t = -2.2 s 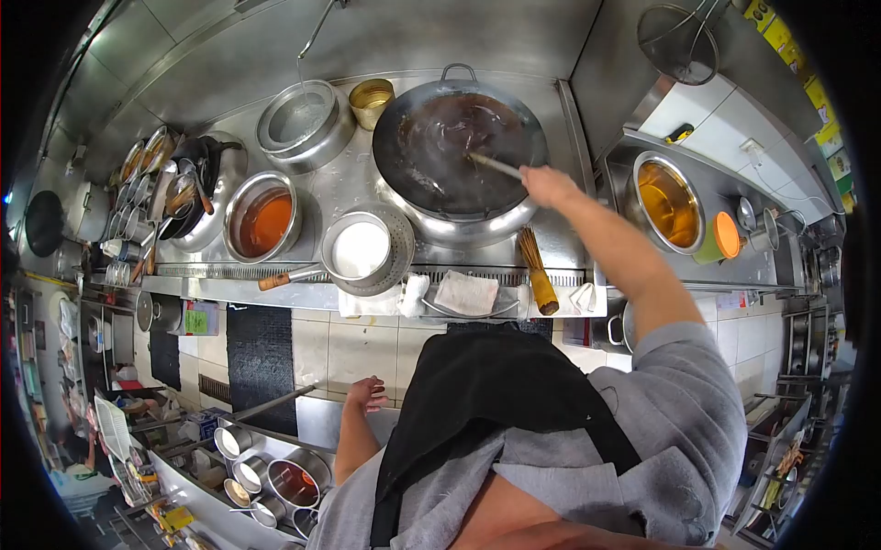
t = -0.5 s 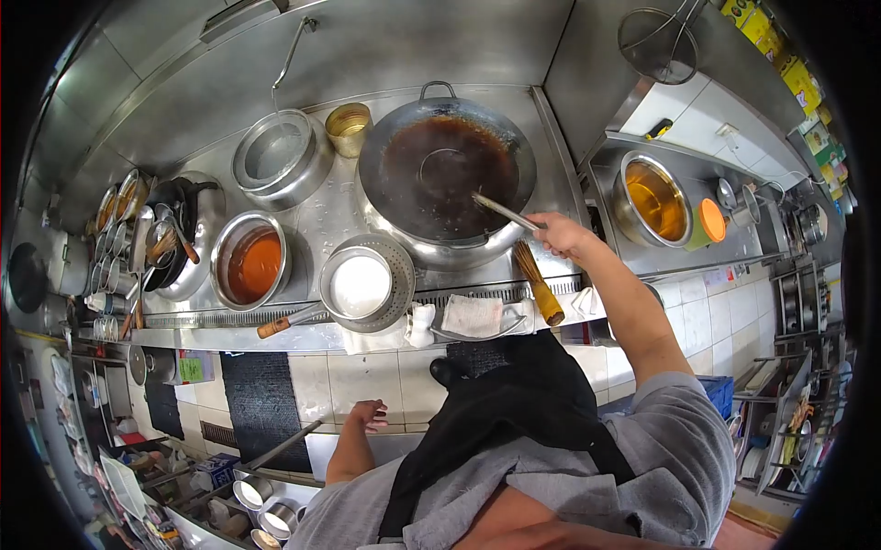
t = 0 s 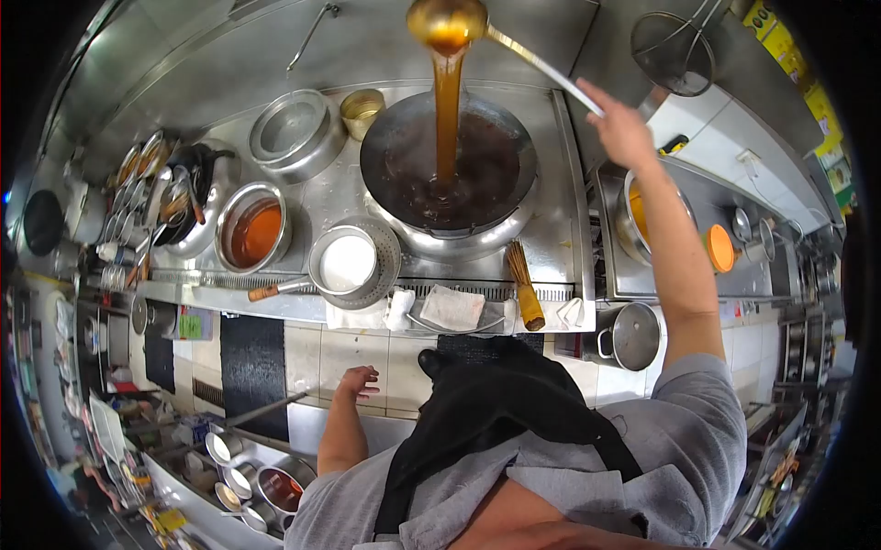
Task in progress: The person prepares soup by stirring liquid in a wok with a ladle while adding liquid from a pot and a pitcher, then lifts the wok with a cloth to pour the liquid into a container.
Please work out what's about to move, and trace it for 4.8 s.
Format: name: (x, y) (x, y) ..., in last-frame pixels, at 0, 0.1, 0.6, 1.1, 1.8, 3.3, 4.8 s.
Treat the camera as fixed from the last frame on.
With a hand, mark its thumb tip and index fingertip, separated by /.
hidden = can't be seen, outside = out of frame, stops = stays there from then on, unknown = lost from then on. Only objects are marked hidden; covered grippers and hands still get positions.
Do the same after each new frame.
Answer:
long metal ladle with wooden grip: (530, 58) (565, 34) (509, 87) hidden hidden hidden (526, 185)
translucent plastic pitcher: hidden hidden hidden outside outside outside (341, 160)
left hand: (372, 367)/(377, 373) (374, 371)/(380, 376) (356, 479)/(362, 476) outside outside outside (249, 195)/(234, 183)
right hand: (590, 115)/(581, 81) (605, 80)/(596, 47) (567, 133)/(552, 104) (525, 268)/(518, 264) (416, 294)/(395, 288) outside (560, 190)/(558, 187)

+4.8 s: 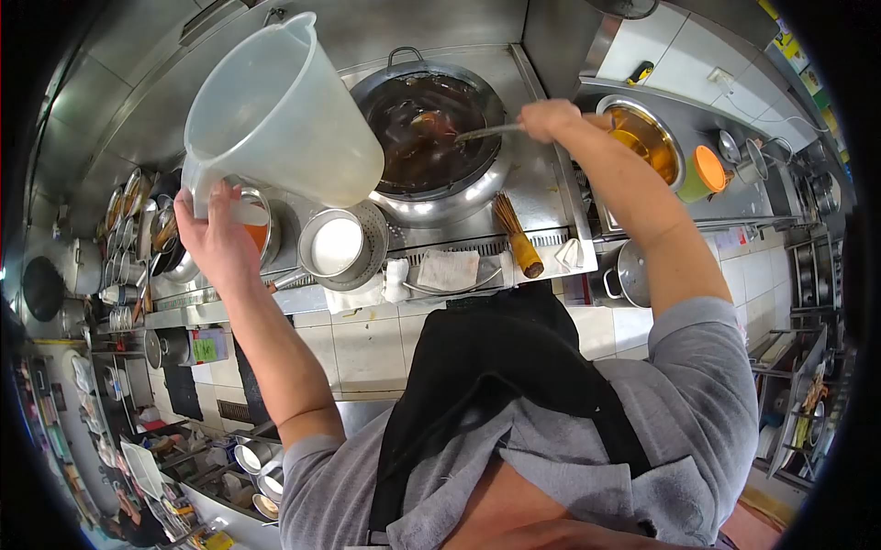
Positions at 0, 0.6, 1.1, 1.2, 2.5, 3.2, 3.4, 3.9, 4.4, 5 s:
long metal ladle with wooden grip: (493, 131) (465, 141) (488, 131) (490, 110) (471, 111) (483, 138) (486, 181) (459, 127) (474, 141) (474, 94)
translucent plastic pitcher: (285, 121) (312, 217) (381, 312) (377, 323) (317, 308) (273, 282) (272, 269) (257, 267) (252, 292) (283, 279)
left hand: (215, 181)/(202, 175) (276, 281)/(257, 263) (334, 359)/(324, 346) (332, 371)/(319, 360) (290, 360)/(278, 349) (247, 326)/(236, 318) (242, 308)/(232, 299) (220, 309)/(213, 292) (220, 336)/(212, 321) (242, 324)/(230, 304)
right hand: (527, 128)/(526, 127) (496, 150)/(495, 151) (525, 131)/(518, 131) (525, 110)/(521, 110) (527, 127)/(517, 110) (553, 194)/(535, 154) (552, 224)/(530, 188) (517, 161)/(494, 133) (501, 183)/(501, 153) (514, 141)/(504, 101)

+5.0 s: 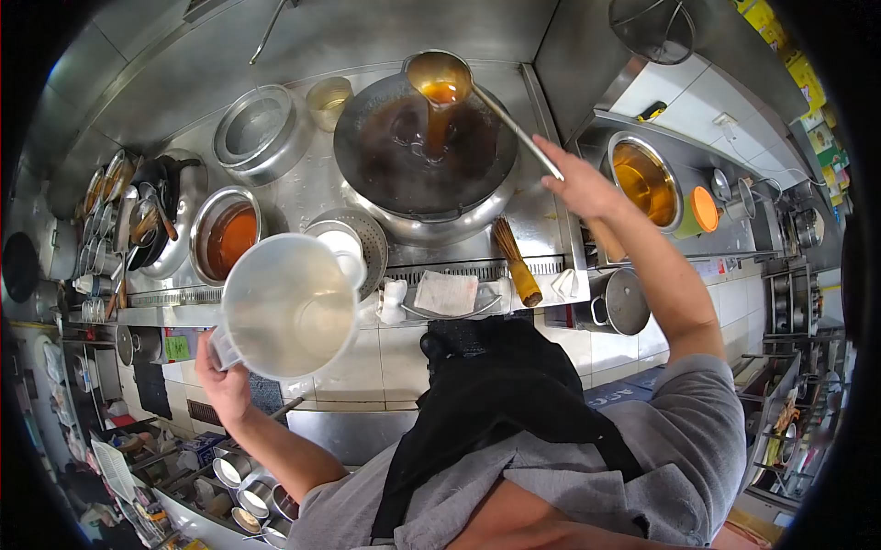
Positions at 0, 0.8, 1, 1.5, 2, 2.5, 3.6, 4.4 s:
long metal ladle with wooden grip: (509, 124) (558, 103) (544, 120) (504, 178) (501, 156) (521, 113) (498, 187) (467, 82)
translucent plastic pitcher: (289, 307) (558, 189) (566, 205) stops
rolled white cloth: (394, 300) (394, 300) (394, 300) (395, 293) (364, 309) (405, 267) (428, 210) (427, 220)
left hand: (241, 354)/(226, 330) (566, 230)/(548, 218) (570, 252)/(554, 229) (395, 305)/(374, 292) (356, 314)/(351, 289) (396, 255)/(410, 255) (431, 199)/(435, 200) (429, 201)/(435, 204)
right hand: (545, 180)/(538, 136) (594, 148)/(575, 107) (583, 162)/(563, 123) (550, 271)/(547, 251) (539, 265)/(541, 243) (545, 229)/(549, 209) (514, 290)/(523, 292) (513, 118)/(505, 94)

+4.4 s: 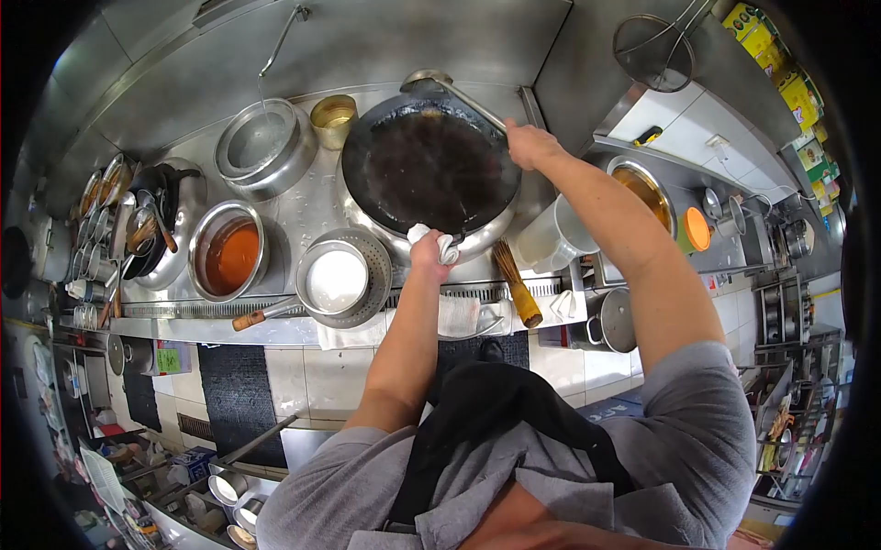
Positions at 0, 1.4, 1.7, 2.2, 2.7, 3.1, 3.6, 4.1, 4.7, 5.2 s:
long metal ladle with wooden grip: (478, 109) (628, 127) (645, 134) (655, 131) (662, 128) (664, 123) (666, 118) (672, 118) (680, 109) (696, 105)
large black wok: (431, 165) (485, 155) (495, 151) (499, 142) (502, 134) (501, 126) (500, 117) (500, 110) (500, 93) (505, 76)
rolled white cloth: (434, 243) (542, 278) (561, 283) (579, 282) (590, 277) (595, 272) (603, 268) (606, 262) (616, 250) (626, 237)
left hand: (436, 224)/(441, 228) (480, 242)/(476, 239) (493, 242)/(487, 238) (505, 235)/(500, 232) (512, 230)/(507, 228) (516, 221)/(512, 220) (522, 214)/(516, 212) (526, 209)/(520, 208) (539, 195)/(530, 193) (551, 179)/(547, 179)
right hand: (521, 146)/(514, 122) (650, 187)/(641, 160) (661, 190)/(653, 166) (668, 187)/(661, 164) (673, 185)/(667, 164) (675, 183)/(667, 152) (675, 181)/(668, 148) (677, 176)/(669, 151) (680, 163)/(675, 149) (693, 160)/(688, 149)

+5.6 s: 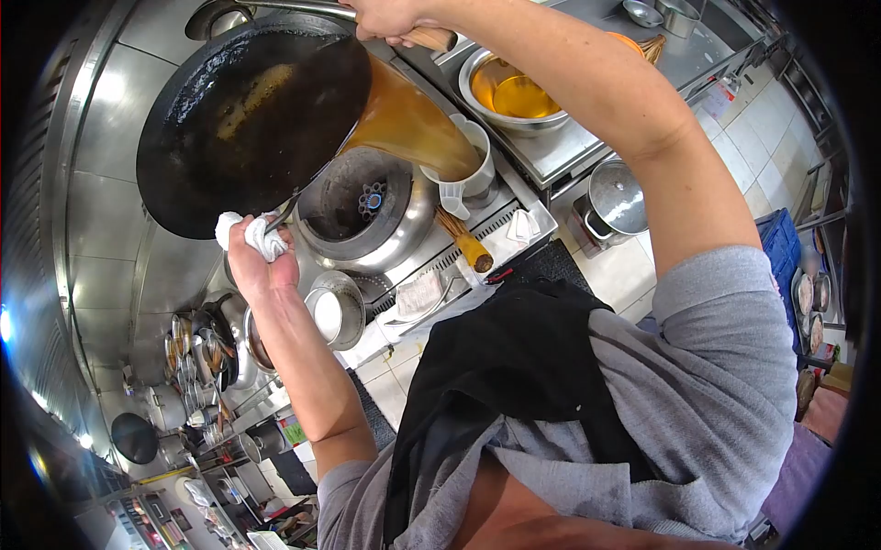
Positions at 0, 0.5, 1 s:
long metal ladle with wooden grip: (303, 5) outside outside
large black wok: (253, 125) (247, 115) (258, 107)
rolled white cloth: (252, 235) (250, 232) (274, 231)
left hand: (245, 215)/(248, 216) (249, 212)/(249, 214) (278, 213)/(268, 211)
right hand: (368, 29)/(366, 26) (383, 20)/(373, 9) (409, 18)/(401, 5)

